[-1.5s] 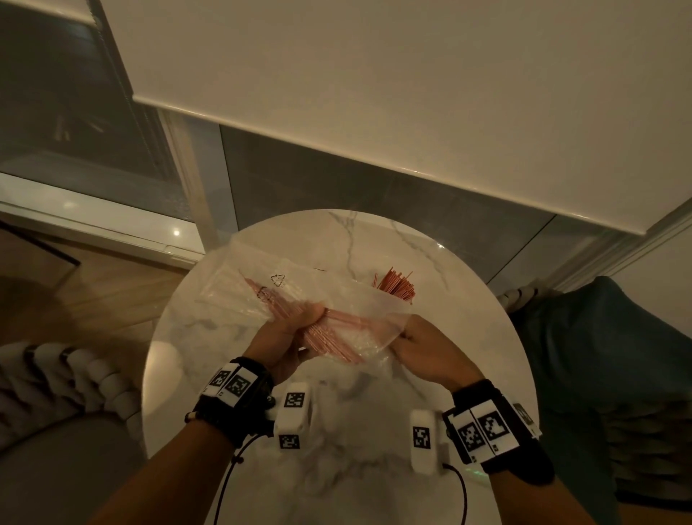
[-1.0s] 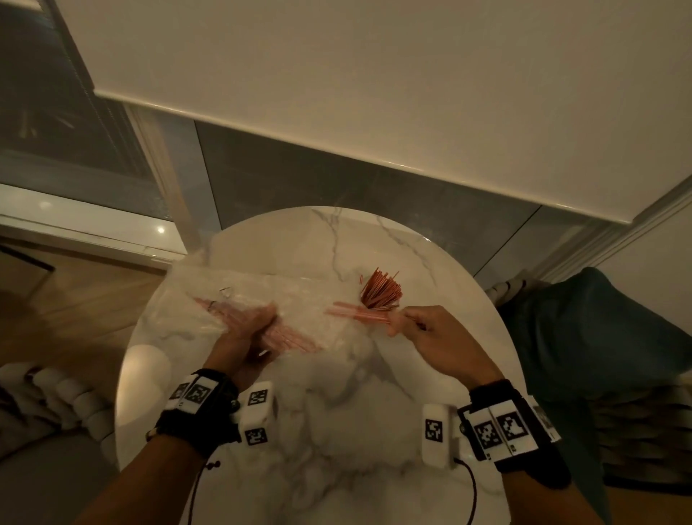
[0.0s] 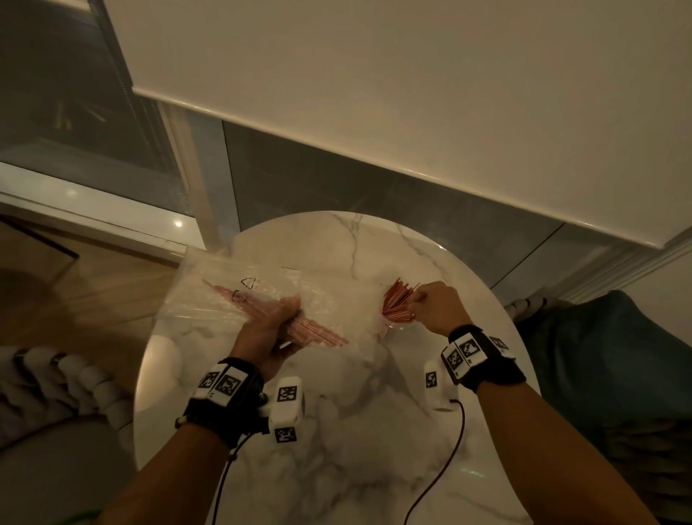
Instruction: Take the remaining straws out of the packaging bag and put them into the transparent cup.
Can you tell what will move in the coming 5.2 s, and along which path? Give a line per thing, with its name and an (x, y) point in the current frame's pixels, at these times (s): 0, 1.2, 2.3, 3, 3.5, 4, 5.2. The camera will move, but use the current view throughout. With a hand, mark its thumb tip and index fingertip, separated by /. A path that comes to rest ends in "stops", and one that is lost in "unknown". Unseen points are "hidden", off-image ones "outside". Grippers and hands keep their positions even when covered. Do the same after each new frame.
clear plastic bag of straws: (268, 303) (308, 301) (308, 307) (281, 311) (256, 303) (266, 298) (311, 304)
small bunch of red straws: hidden hidden (375, 327) (407, 313) (397, 300) (391, 305) hidden
left hand: (300, 303)/(297, 304) (344, 314)/(341, 312) (339, 319)/(338, 318) (311, 312)/(309, 315) (288, 304)/(287, 305) (297, 303)/(295, 304) (345, 316)/(342, 320)
right hand: (414, 303)/(413, 310) (394, 353)/(388, 360) (396, 334)/(394, 318) (430, 318)/(426, 311) (409, 292)/(408, 284) (398, 294)/(394, 295) (377, 358)/(369, 349)

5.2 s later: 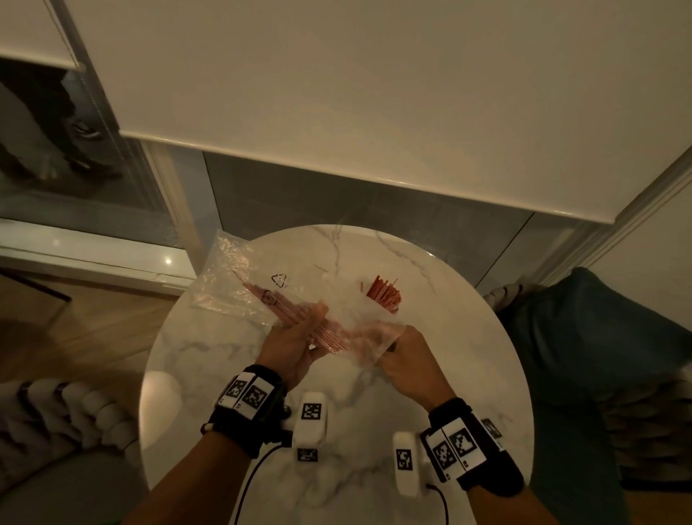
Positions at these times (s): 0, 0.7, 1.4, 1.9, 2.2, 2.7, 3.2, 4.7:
clear plastic bag of straws: (294, 300) (293, 311) (294, 311) (238, 316) (233, 312) (253, 307) (288, 304) (293, 312)
small bunch of red straws: hidden hidden (358, 333) (404, 288) (379, 293) hidden hidden hidden
left hand: (325, 307)/(323, 311) (333, 322)/(333, 327) (323, 322)/(324, 322) (274, 307)/(271, 311) (271, 307)/(270, 311) (285, 303)/(281, 306) (327, 316)/(324, 320) (326, 322)/(326, 318)
right hand: (357, 341)/(349, 334) (365, 345)/(349, 327) (369, 338)/(367, 327) (421, 284)/(419, 279) (387, 284)/(383, 283) (356, 312)/(353, 315) (345, 353)/(338, 335) (368, 343)/(363, 331)

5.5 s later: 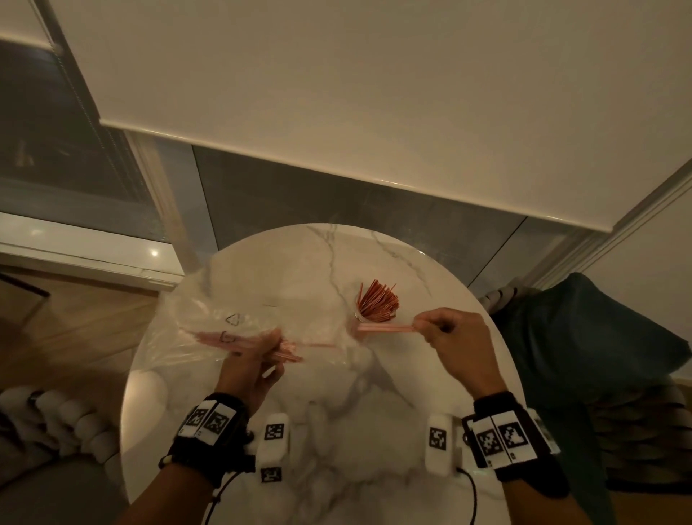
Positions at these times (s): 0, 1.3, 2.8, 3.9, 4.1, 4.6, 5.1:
clear plastic bag of straws: (249, 336) (279, 317) (308, 334) (307, 332) (308, 336) (303, 329) (293, 328)
left hand: (282, 332)/(281, 334) (313, 326)/(309, 324) (332, 351)/(334, 350) (322, 337)/(324, 338) (331, 347)/(332, 349) (330, 336)/(332, 335) (315, 330)/(314, 327)
right hand: (417, 321)/(413, 319) (349, 339)/(344, 327) (348, 374)/(342, 357) (345, 365)/(339, 375) (348, 369)/(342, 377) (351, 359)/(342, 356) (361, 356)/(352, 335)

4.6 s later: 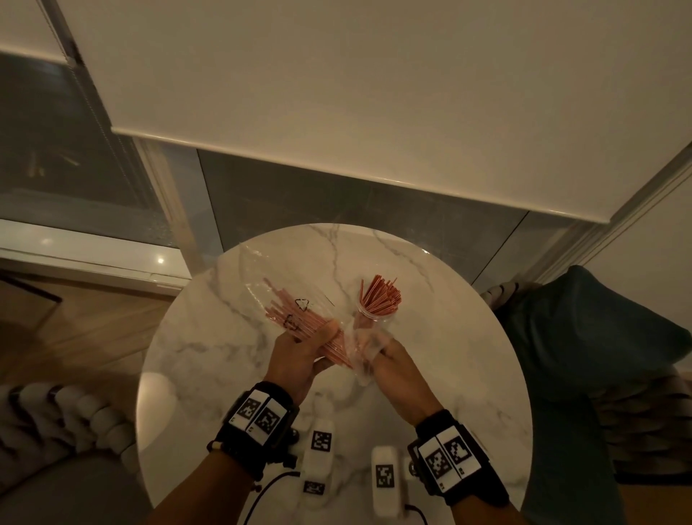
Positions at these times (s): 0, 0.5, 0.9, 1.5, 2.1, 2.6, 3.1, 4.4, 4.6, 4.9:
clear plastic bag of straws: (308, 319) (299, 318) (299, 323) (251, 324) (254, 318) (280, 315) (301, 327) (304, 330) stops
small bunch of red straws: hidden (342, 335) (352, 335) (402, 290) (375, 295) hidden hidden hidden hidden hidden
left hand: (334, 325)/(336, 325) (319, 320)/(319, 317) (318, 323)/(320, 320) (274, 321)/(275, 318) (273, 313)/(275, 312) (298, 312)/(299, 309) (321, 328)/(324, 328) (327, 336)/(330, 338) (321, 337)/(323, 336) (311, 330)/(312, 332)
right hand: (354, 346)/(346, 345) (364, 345)/(355, 325) (371, 334)/(369, 323) (422, 285)/(415, 280) (390, 285)/(384, 286) (344, 331)/(338, 321) (363, 346)/(352, 334) (349, 358)/(343, 353) (344, 366)/(339, 358) (360, 356)/(347, 347)

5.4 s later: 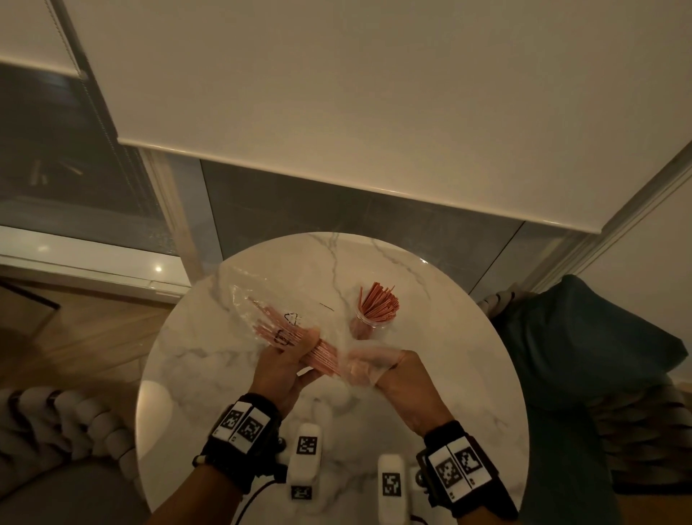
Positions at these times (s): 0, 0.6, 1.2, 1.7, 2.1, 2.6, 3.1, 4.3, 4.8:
clear plastic bag of straws: (306, 334) (303, 334) (300, 332) (267, 327) (253, 320) (254, 311) (294, 314) (300, 324) (294, 318)
small bunch of red straws: hidden hidden (345, 354) (381, 320) (380, 297) (366, 299) hidden hidden hidden
left hand: (317, 334)/(318, 332) (313, 335)/(315, 333) (309, 329)/(310, 331) (282, 323)/(282, 321) (269, 317)/(268, 315) (271, 307)/(271, 304) (312, 314)/(317, 314) (309, 329)/(313, 330) (303, 324)/(305, 325)
right hand: (352, 364)/(349, 352) (356, 367)/(346, 351) (353, 360)/(347, 346) (404, 322)/(398, 318) (395, 290)/(393, 288) (372, 298)/(371, 300) (336, 352)/(331, 338) (373, 344)/(370, 326) (382, 335)/(377, 329)

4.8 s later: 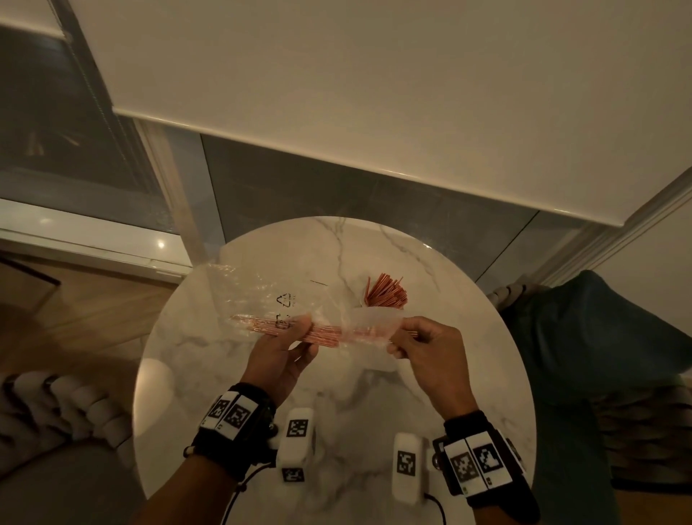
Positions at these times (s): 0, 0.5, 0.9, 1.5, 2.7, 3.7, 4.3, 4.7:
clear plastic bag of straws: (299, 313) (247, 321) (279, 321) (270, 304) (314, 310) (329, 308) (321, 309) (319, 309)
small bunch of red straws: (362, 334) (411, 291) (381, 293) (386, 291) hidden hidden hidden hidden
left hand: (308, 319)/(311, 320) (268, 321)/(267, 318) (291, 323)/(292, 322) (284, 308)/(287, 306) (311, 305)/(322, 298) (328, 311)/(329, 325) (335, 317)/(334, 329) (337, 331)/(337, 335)
right hand: (393, 334)/(387, 328) (435, 283)/(432, 279) (396, 288)/(384, 289) (393, 278)/(392, 280) (359, 357)/(368, 313) (357, 373)/(347, 358) (361, 377)/(356, 332) (360, 377)/(345, 358)

